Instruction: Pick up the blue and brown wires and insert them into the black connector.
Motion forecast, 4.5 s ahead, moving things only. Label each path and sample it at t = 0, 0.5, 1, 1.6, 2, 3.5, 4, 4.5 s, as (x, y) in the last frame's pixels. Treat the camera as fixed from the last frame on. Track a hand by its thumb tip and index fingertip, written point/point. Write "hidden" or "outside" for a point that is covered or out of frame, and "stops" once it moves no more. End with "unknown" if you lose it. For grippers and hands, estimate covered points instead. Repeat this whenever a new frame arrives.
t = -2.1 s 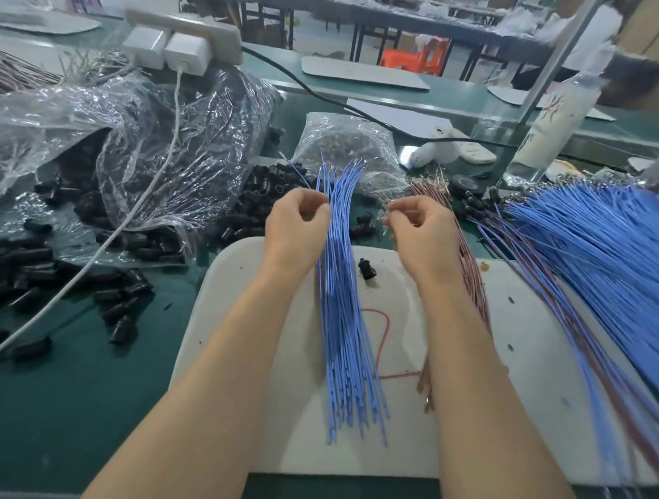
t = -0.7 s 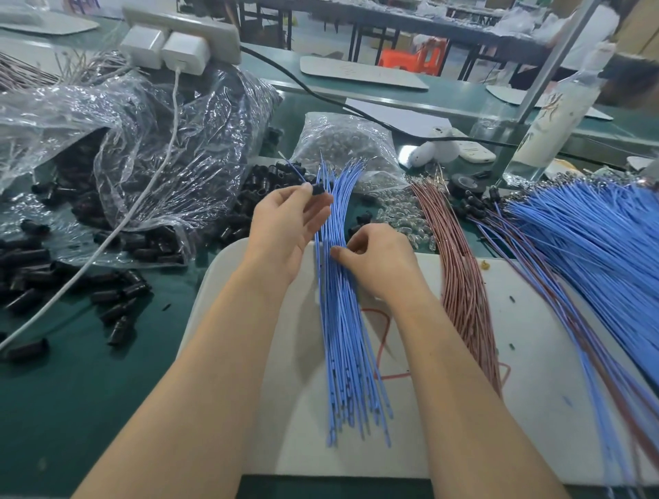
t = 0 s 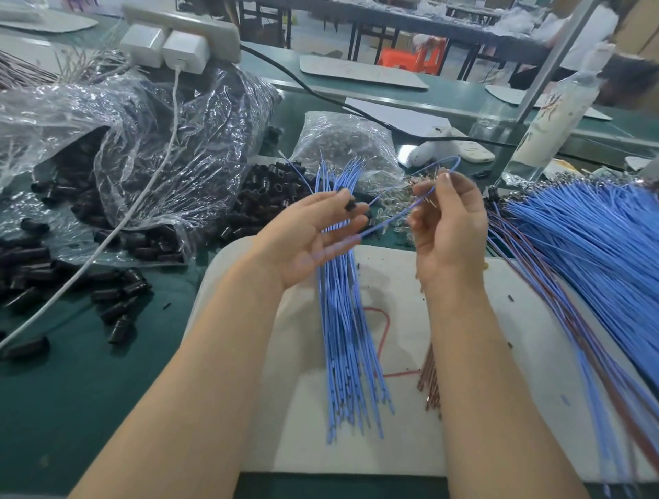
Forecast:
small black connector: (350, 205) (381, 232) (400, 271) (357, 210) (337, 207) (359, 205) (355, 166) (321, 193)
single blue wire: (412, 206) (371, 264) (368, 288) (474, 219) (458, 174) (471, 190) (376, 255) (262, 332)
left hand: (350, 195)/(353, 202) (387, 231)/(389, 237) (400, 269)/(403, 278) (361, 213)/(357, 214) (340, 212)/(344, 200) (367, 204)/(365, 198) (355, 173)/(359, 173) (319, 191)/(323, 195)
right hand: (434, 176)/(437, 174) (361, 229)/(359, 235) (380, 191)/(360, 198) (367, 207)/(360, 208) (404, 188)/(396, 190) (375, 192)/(373, 188) (355, 179)/(348, 161) (272, 325)/(243, 326)

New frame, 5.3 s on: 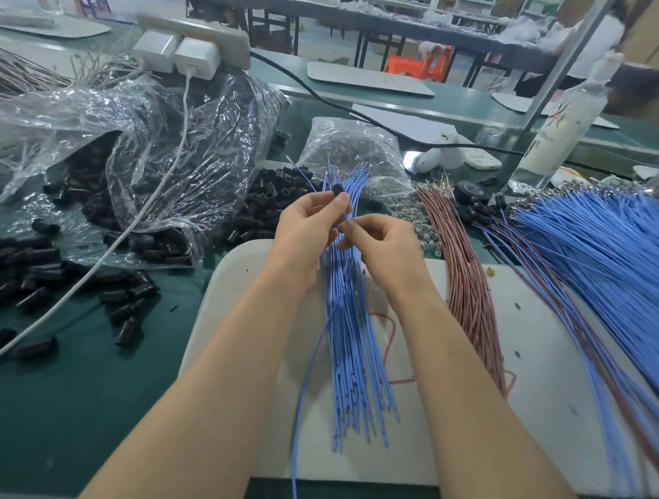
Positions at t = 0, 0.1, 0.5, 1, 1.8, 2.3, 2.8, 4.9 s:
small black connector: (338, 190) (337, 191) (325, 184) (326, 188) (331, 188) (398, 247) (362, 192) (366, 179)
single blue wire: (315, 352) (313, 356) (310, 361) (309, 363) (304, 359) (337, 376) (343, 364) (296, 350)
single brown wire: hidden hidden hidden hidden hidden (419, 282) (385, 221) (513, 237)
left hand: (346, 196)/(342, 198) (346, 197)/(342, 199) (334, 191)/(330, 193) (327, 193)/(326, 197) (338, 195)/(337, 195) (400, 249)/(396, 247) (367, 199)/(375, 202) (367, 189)/(373, 186)
right hand: (345, 222)/(336, 230) (344, 223)/(337, 230) (331, 234)/(330, 242) (421, 217)/(435, 214) (466, 232)/(455, 226) (469, 196)/(470, 193) (386, 203)/(364, 218) (370, 185)/(358, 190)

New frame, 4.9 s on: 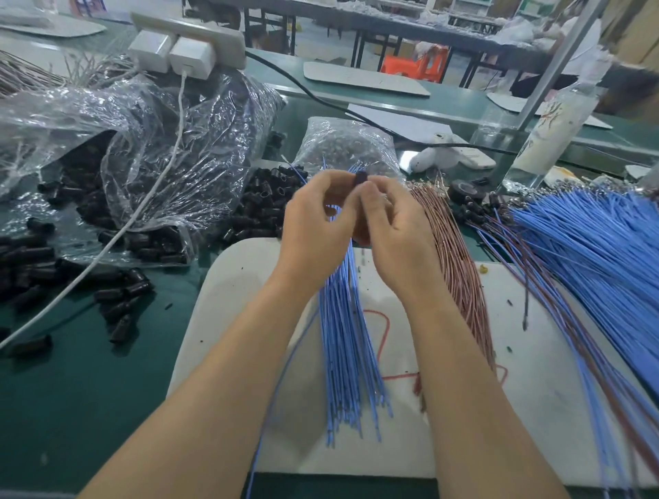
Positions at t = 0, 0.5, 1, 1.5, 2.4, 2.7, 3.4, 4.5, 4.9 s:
small black connector: (360, 178) (316, 191) (342, 195) (332, 189) (324, 185) (335, 195) (343, 196) (342, 202) (342, 204)
single blue wire: (291, 348) (302, 292) (294, 335) (296, 320) (292, 308) (240, 498) (252, 479) (247, 301) (250, 480)
single brown wire: (505, 235) (239, 483) (299, 356) (322, 346) (319, 349) (324, 361) (321, 361) (295, 367) (294, 369)
left hand: (361, 188)/(367, 185) (315, 192)/(323, 200) (344, 201)/(345, 205) (334, 196)/(335, 196) (324, 190)/(326, 182) (335, 203)/(341, 189) (343, 206)/(350, 190) (346, 216)/(345, 220) (341, 207)/(346, 209)

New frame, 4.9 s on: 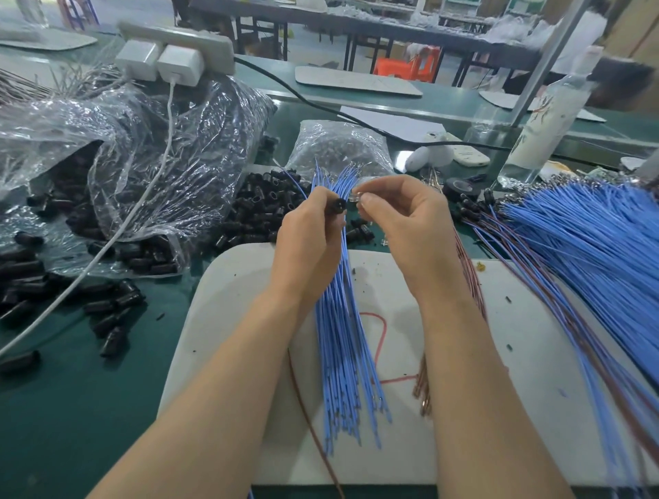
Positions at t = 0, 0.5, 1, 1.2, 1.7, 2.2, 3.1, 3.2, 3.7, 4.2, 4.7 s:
small black connector: (337, 206) (333, 209) (345, 217) (350, 224) (336, 218) (336, 216) (335, 216) (334, 215) (336, 221) (336, 212) (333, 210)
single blue wire: (250, 494) (263, 285) (237, 306) (234, 303) (224, 306) (230, 307) (228, 309) (228, 310) (230, 311) (232, 311) (258, 498)
single brown wire: (293, 376) (286, 387) (280, 407) (270, 424) (262, 450) (263, 449) (265, 450) (266, 450) (264, 455) (264, 455) (261, 466)
tiny clear bulb with metal leads: (354, 200) (345, 208) (359, 215) (365, 221) (417, 214) hidden hidden hidden hidden hidden hidden
tiny clear bulb with metal leads: hidden hidden hidden hidden hidden hidden (396, 219) (401, 207) (338, 213) (348, 201) (347, 203)
left hand: (335, 209)/(340, 210) (330, 210)/(334, 214) (333, 219)/(340, 211) (349, 228)/(356, 216) (338, 222)/(340, 214) (337, 221)/(339, 211) (336, 221)/(339, 212) (336, 221)/(339, 212) (342, 225)/(342, 210) (330, 217)/(331, 222) (327, 216)/(334, 216)
right hand: (365, 200)/(359, 190) (356, 203)/(353, 200) (365, 208)/(359, 207) (370, 214)/(365, 211) (423, 217)/(421, 206) (397, 227)/(393, 216) (395, 217)/(396, 212) (389, 206)/(393, 197) (340, 212)/(345, 213) (350, 198)/(341, 210) (353, 192)/(352, 190)

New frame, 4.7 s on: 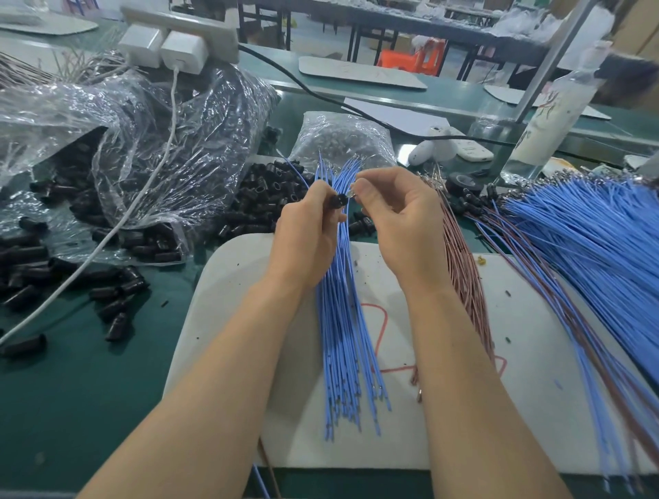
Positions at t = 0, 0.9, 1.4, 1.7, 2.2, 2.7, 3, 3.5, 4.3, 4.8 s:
small black connector: (337, 202) (352, 215) (351, 224) (350, 215) (350, 220) (361, 214) (358, 217) (360, 220) (351, 211) (339, 206)
single blue wire: (259, 480) (233, 295) (224, 303) (226, 300) (217, 308) (243, 493) (219, 311) (223, 311) hidden hidden
single brown wire: (263, 450) (261, 447) (261, 452) (261, 449) hidden hidden hidden hidden hidden (261, 416)
tiny clear bulb with metal leads: (351, 194) (366, 213) (363, 220) (361, 210) (363, 210) (366, 209) hidden hidden (418, 216) hidden
left hand: (330, 207)/(337, 207) (354, 222)/(356, 212) (353, 226)/(358, 220) (350, 220)/(353, 215) (359, 218)/(351, 225) (366, 217)/(359, 228) (363, 219)/(356, 226) (366, 223)/(365, 228) (358, 215)/(357, 212) (343, 213)/(345, 204)
right hand: (357, 183)/(356, 181) (367, 199)/(366, 207) (362, 212)/(362, 218) (367, 200)/(357, 207) (361, 201)/(355, 215) (370, 195)/(364, 214) (365, 194)/(362, 211) (365, 197)/(362, 218) (413, 213)/(407, 207) (414, 221)/(405, 208)

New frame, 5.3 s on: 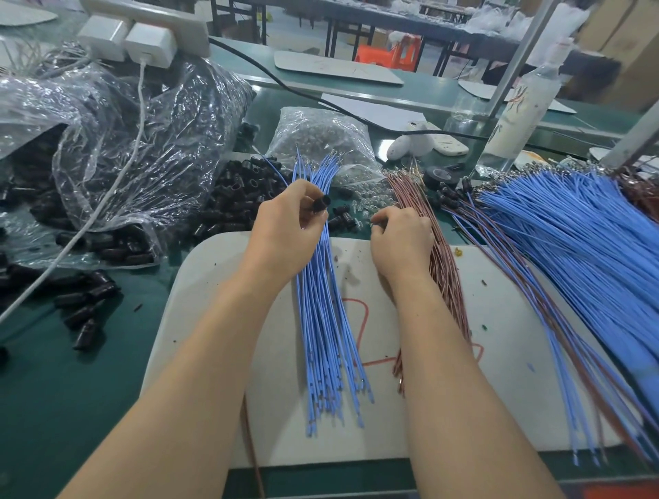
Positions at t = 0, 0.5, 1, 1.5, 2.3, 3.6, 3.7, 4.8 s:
small black connector: (320, 204) (317, 205) (317, 206) (322, 211) (313, 201) (318, 198) (318, 198) (332, 213)
single brown wire: (246, 417) (254, 399) (252, 403) (240, 453) (240, 471) (250, 423) (250, 422) (237, 476)
tiny clear bulb with metal leads: hidden (333, 200) (327, 203) (333, 207) (359, 201) (333, 193) (332, 192) (342, 207)
left hand: (323, 210)/(325, 199) (313, 216)/(326, 201) (314, 214)/(326, 202) (323, 214)/(330, 205) (315, 203)/(311, 188) (312, 203)/(312, 207) (311, 205)/(313, 207) (328, 218)/(330, 213)
right hand: (379, 218)/(375, 212) (339, 199)/(333, 190) (335, 200)/(330, 196) (340, 203)/(332, 197) (368, 201)/(357, 191) (340, 189)/(340, 180) (341, 192)/(337, 182) (348, 210)/(344, 202)

